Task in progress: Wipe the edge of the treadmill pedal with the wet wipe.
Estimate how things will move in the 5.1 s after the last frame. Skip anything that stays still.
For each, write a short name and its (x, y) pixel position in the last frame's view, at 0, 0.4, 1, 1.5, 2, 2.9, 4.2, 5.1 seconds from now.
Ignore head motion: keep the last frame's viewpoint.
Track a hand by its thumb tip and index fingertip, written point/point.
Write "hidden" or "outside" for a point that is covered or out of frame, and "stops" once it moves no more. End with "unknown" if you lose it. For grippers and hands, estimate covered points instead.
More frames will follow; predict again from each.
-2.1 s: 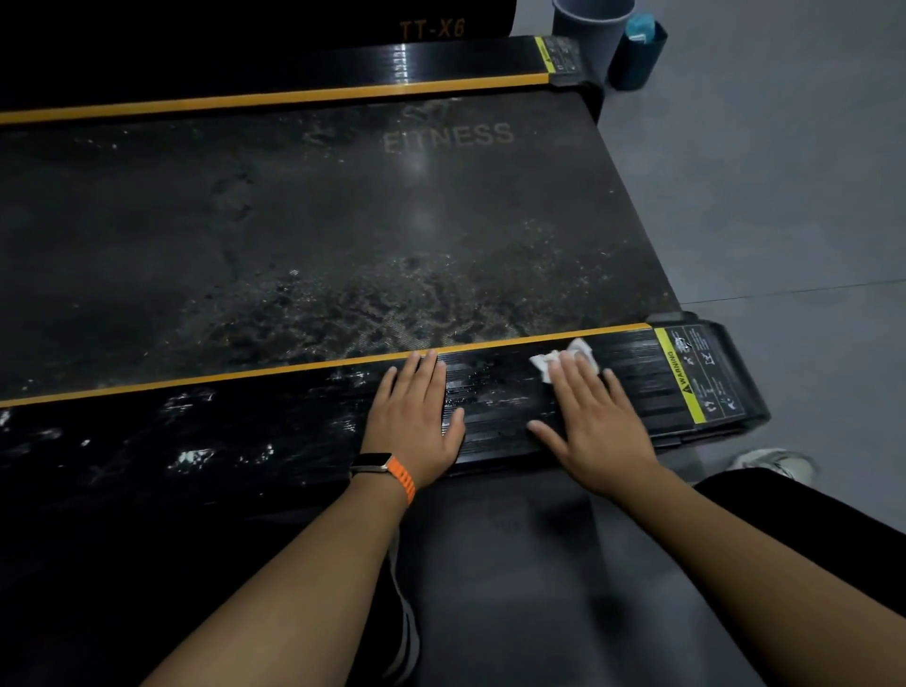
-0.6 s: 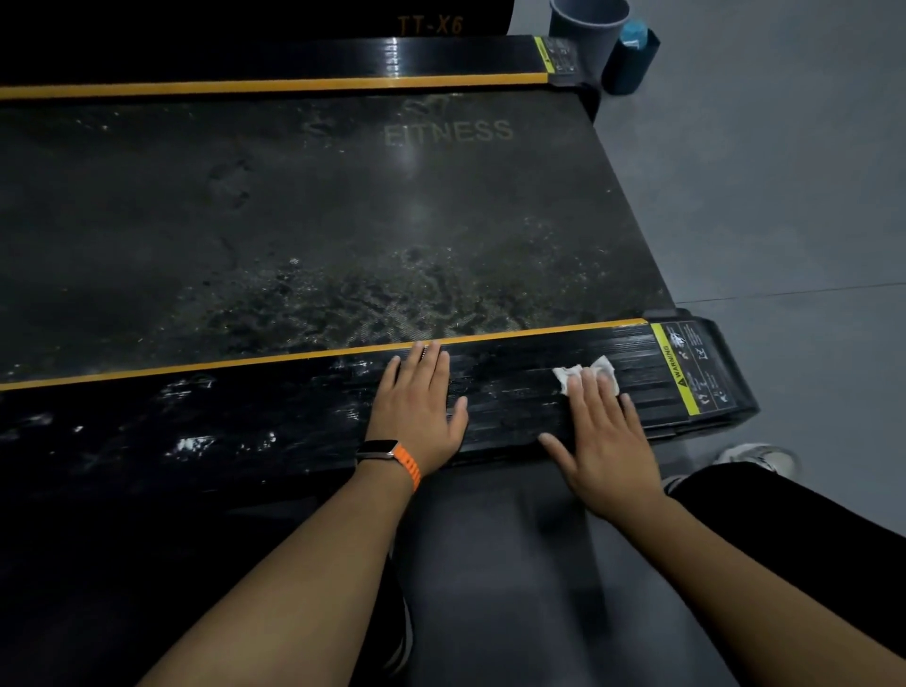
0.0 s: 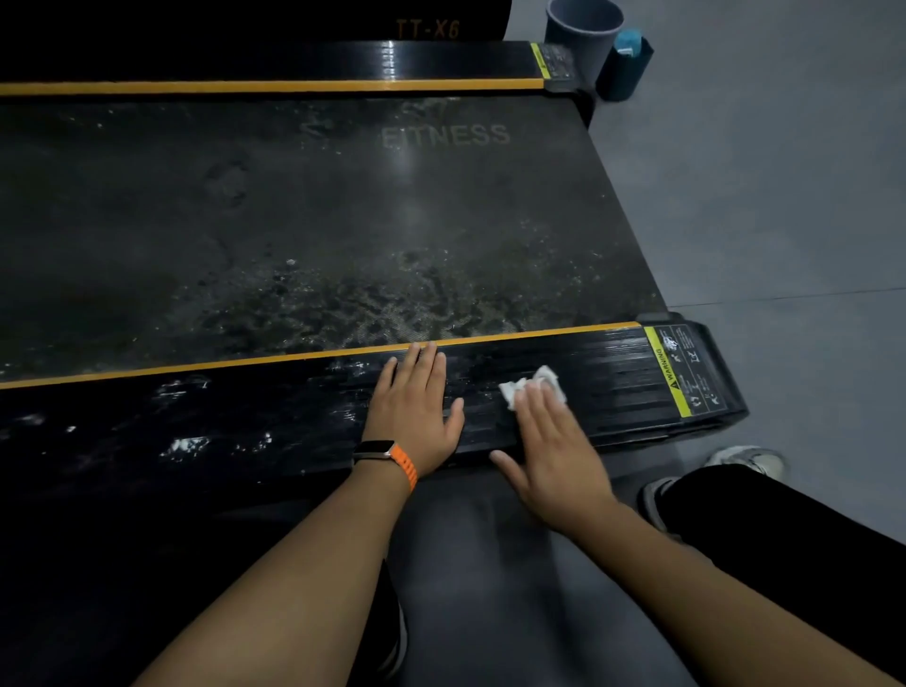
white wet wipe: (532, 388) (520, 402) (540, 393) (514, 391) (548, 377) (559, 389) (556, 420) (458, 409)
left hand: (456, 398)/(435, 355) (457, 399)/(435, 354) (458, 399)/(436, 354) (457, 399)/(436, 354) (457, 399)/(436, 354) (458, 399)/(435, 353) (457, 399)/(435, 355) (401, 397)/(381, 362)
right hand: (497, 447)/(526, 394) (523, 426)/(521, 420) (560, 413)/(547, 395) (499, 451)/(515, 394) (524, 434)/(541, 382) (534, 446)/(556, 395) (540, 483)/(557, 425) (453, 473)/(463, 412)

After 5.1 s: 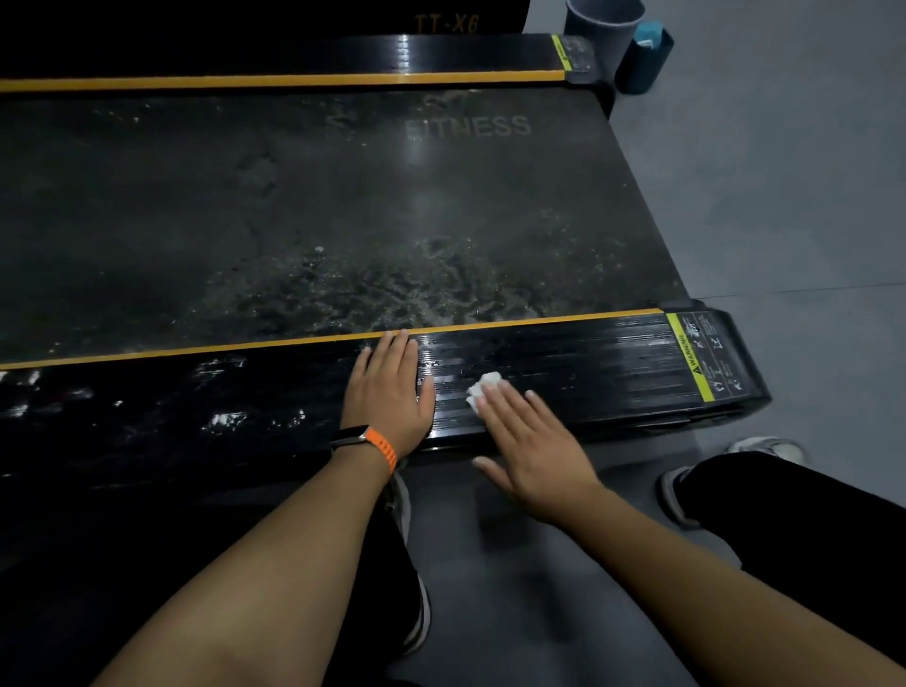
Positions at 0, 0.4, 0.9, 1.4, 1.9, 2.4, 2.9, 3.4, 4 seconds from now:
white wet wipe: (484, 390) (480, 368) (492, 361) (517, 343) (528, 327) (565, 344) (585, 357) (586, 378) (529, 347)
left hand: (429, 376)/(408, 344) (429, 377)/(408, 344) (428, 377)/(408, 344) (428, 375)/(409, 341) (427, 377)/(408, 342) (428, 376)/(410, 343) (428, 378)/(408, 344) (427, 377)/(407, 344) (402, 373)/(387, 340)
right hand: (479, 451)/(488, 393) (459, 428)/(477, 372) (477, 419)/(491, 365) (500, 396)/(512, 345) (512, 373)/(524, 324) (543, 393)/(559, 344) (558, 404)/(581, 362) (552, 435)/(579, 385) (497, 395)/(521, 348)

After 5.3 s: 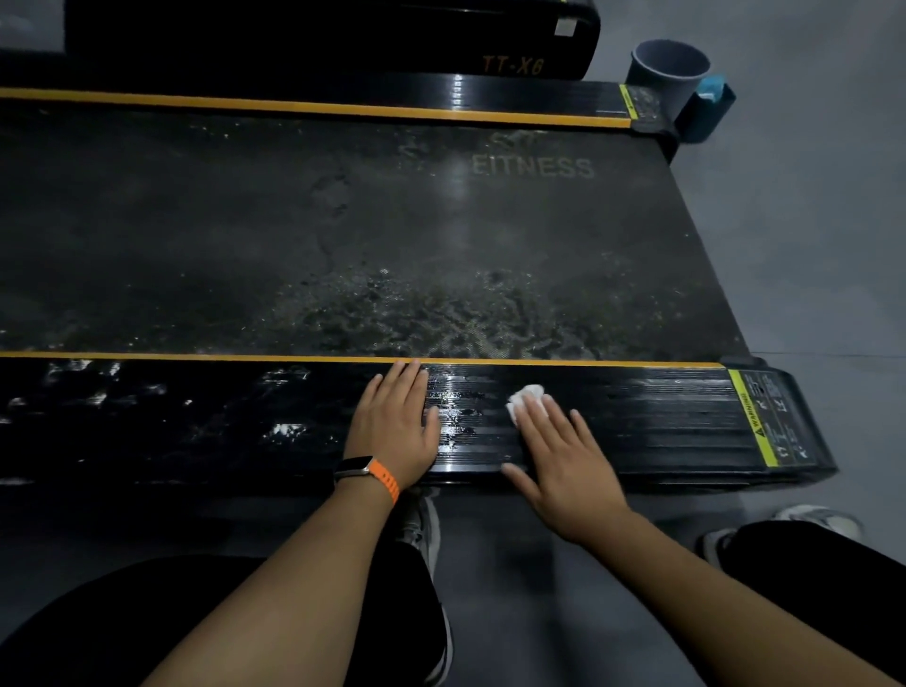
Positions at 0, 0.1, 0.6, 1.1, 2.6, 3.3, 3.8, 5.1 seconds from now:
white wet wipe: (527, 401) (555, 409) (540, 420) (517, 438) (482, 389) (520, 373) (499, 372) (444, 382)
left hand: (432, 408)/(419, 375) (432, 407)/(418, 374) (431, 407)/(417, 376) (431, 408)/(417, 377) (431, 406)/(419, 373) (430, 409)/(421, 374) (430, 407)/(420, 372) (391, 411)/(389, 378)
right hand: (507, 462)/(522, 408) (531, 462)/(550, 412) (509, 486)/(532, 427) (497, 510)/(514, 444) (461, 448)/(477, 396) (493, 420)/(510, 379) (479, 420)/(495, 369) (417, 445)/(440, 384)

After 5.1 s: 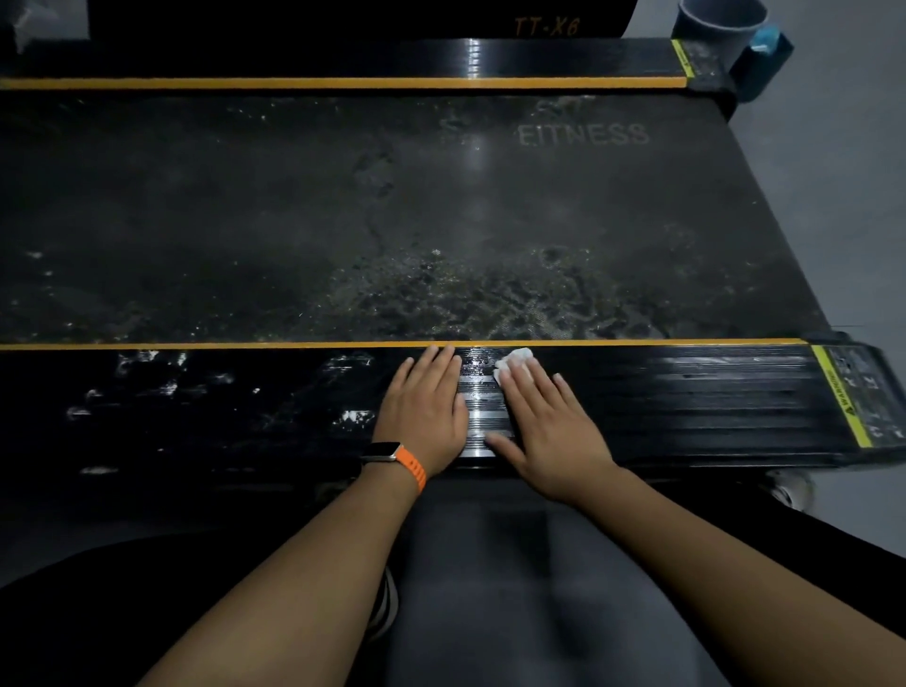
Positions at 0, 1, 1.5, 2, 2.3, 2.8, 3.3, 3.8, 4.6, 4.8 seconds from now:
white wet wipe: (514, 364) (540, 406) (522, 418) (550, 422) (471, 420) (457, 394) (455, 376) (462, 356) (506, 351) (508, 356)
left hand: (460, 395)/(452, 361) (460, 394)/(452, 357) (461, 394)/(451, 357) (427, 390)/(421, 350) (406, 393)/(398, 361) stops
right hand: (491, 429)/(506, 366) (529, 482)/(538, 415) (517, 493)/(520, 425) (529, 467)/(541, 431) (438, 493)/(462, 430) (435, 463)/(447, 403) (440, 434)/(447, 380) (448, 413)/(455, 357) (493, 401)/(497, 356) (503, 385)/(506, 377)

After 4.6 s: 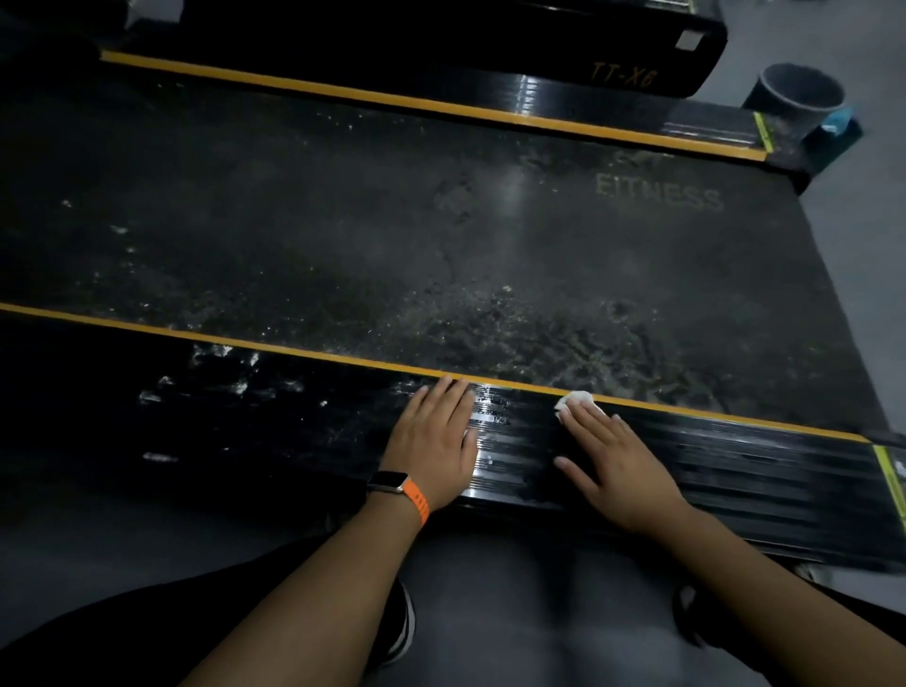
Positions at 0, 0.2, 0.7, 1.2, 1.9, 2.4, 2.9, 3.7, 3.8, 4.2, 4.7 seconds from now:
white wet wipe: (576, 407) (576, 411) (529, 401) (498, 403) (535, 435) (522, 451) (483, 461) (508, 471) (470, 461) (516, 459) (559, 457)
left hand: (471, 430)/(466, 394) (473, 428)/(468, 391) (430, 424)/(424, 381) stops
right hand: (562, 457)/(562, 407) (571, 441)/(568, 429) (488, 433)/(518, 407) (459, 450)/(492, 404) (500, 484)/(529, 433) (480, 505)/(511, 452) (448, 527)/(468, 466) (481, 529)/(494, 472) (443, 521)/(454, 462) (491, 509)/(505, 457) (512, 504)/(548, 457)

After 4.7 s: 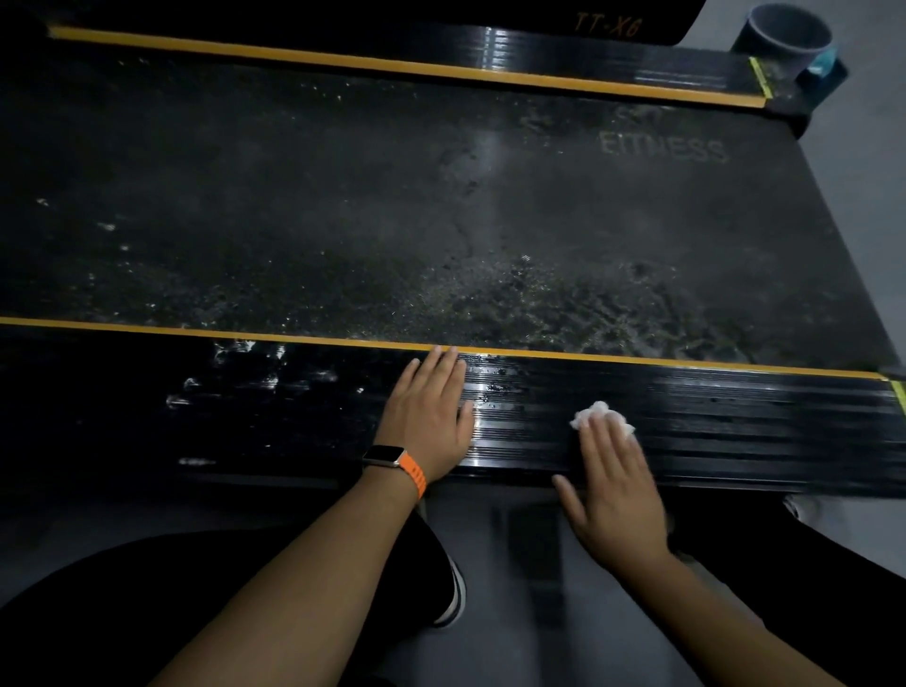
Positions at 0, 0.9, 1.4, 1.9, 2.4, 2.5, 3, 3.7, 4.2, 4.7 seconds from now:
white wet wipe: (602, 421) (557, 395) (555, 373) (545, 367) (523, 382) (491, 381) (473, 404) (501, 411) (510, 414) (521, 428)
left hand: (467, 400)/(456, 361) (466, 400)/(456, 359) (465, 400)/(457, 361) (413, 396)/(403, 355) stops
right hand: (560, 471)/(589, 422) (533, 445)/(547, 396) (527, 416)/(544, 374) (508, 414)/(531, 362) (485, 436)/(509, 383) (452, 441)/(476, 384) (442, 466)/(459, 403) (490, 446)/(508, 409) (476, 482)/(494, 417) (495, 496)/(509, 430)

